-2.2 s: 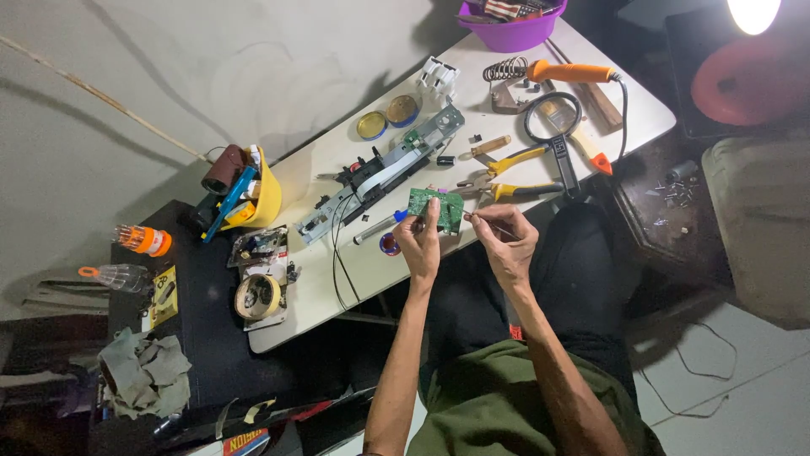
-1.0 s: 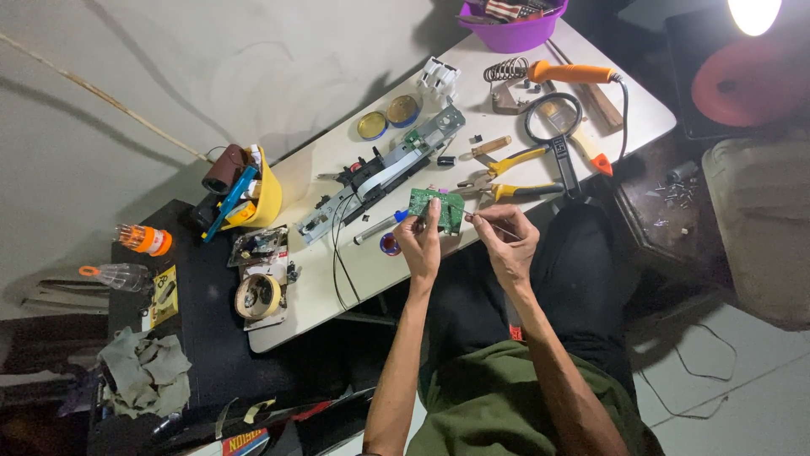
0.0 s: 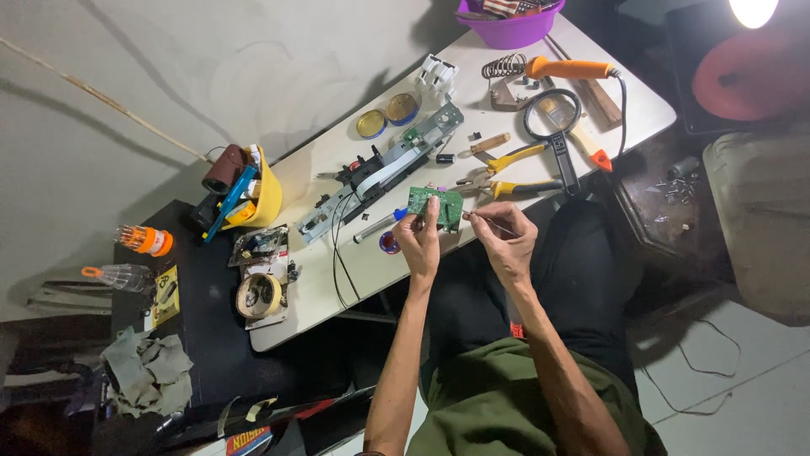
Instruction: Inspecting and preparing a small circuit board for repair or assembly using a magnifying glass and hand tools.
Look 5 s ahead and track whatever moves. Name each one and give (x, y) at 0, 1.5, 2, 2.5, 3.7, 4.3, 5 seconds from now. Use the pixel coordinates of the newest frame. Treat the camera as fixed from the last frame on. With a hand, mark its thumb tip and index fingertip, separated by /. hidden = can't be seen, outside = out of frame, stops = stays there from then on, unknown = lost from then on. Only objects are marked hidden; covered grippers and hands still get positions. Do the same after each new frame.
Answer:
small green circuit board: (434, 209) (434, 209) (435, 209) (434, 209) (434, 207) (414, 207) (412, 205)
thin metal hand tool with orange end: (490, 224) (491, 224) (491, 224) (491, 226) (490, 225) (508, 210) (518, 145)
left hand: (441, 193)/(438, 238) (439, 192)/(437, 237) (441, 194)/(437, 238) (440, 193)/(437, 235) (434, 200)/(430, 237) (416, 199)/(422, 232) (411, 199)/(418, 222)
right hand: (469, 215)/(475, 213) (469, 217)/(476, 214) (470, 216)/(476, 213) (470, 217)/(476, 214) (467, 218)/(473, 214) (484, 214)/(494, 208) (495, 160)/(483, 154)

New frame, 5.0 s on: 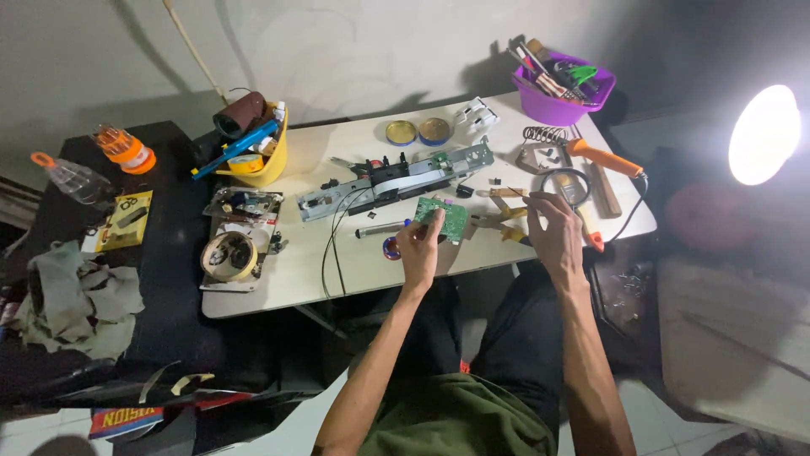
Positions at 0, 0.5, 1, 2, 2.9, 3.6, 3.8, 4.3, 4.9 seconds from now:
small green circuit board: (442, 219) (446, 219) (440, 225) (448, 223) (484, 227) (509, 275) (510, 274) (498, 273) (485, 274)
left hand: (443, 213)/(440, 237) (446, 213)/(440, 230) (445, 214)/(437, 243) (446, 219)/(439, 242) (493, 227)/(479, 238) (504, 278)/(537, 277) (498, 288)/(519, 263) (504, 271)/(501, 271) (487, 271)/(481, 271)
right hand: (532, 207)/(524, 198) (504, 248)/(500, 245) (296, 283)/(293, 276) (311, 272)/(306, 261) (533, 276)/(520, 267) (523, 271)/(513, 276) (518, 269)/(510, 274) (513, 270)/(506, 270) (518, 273)/(513, 262)

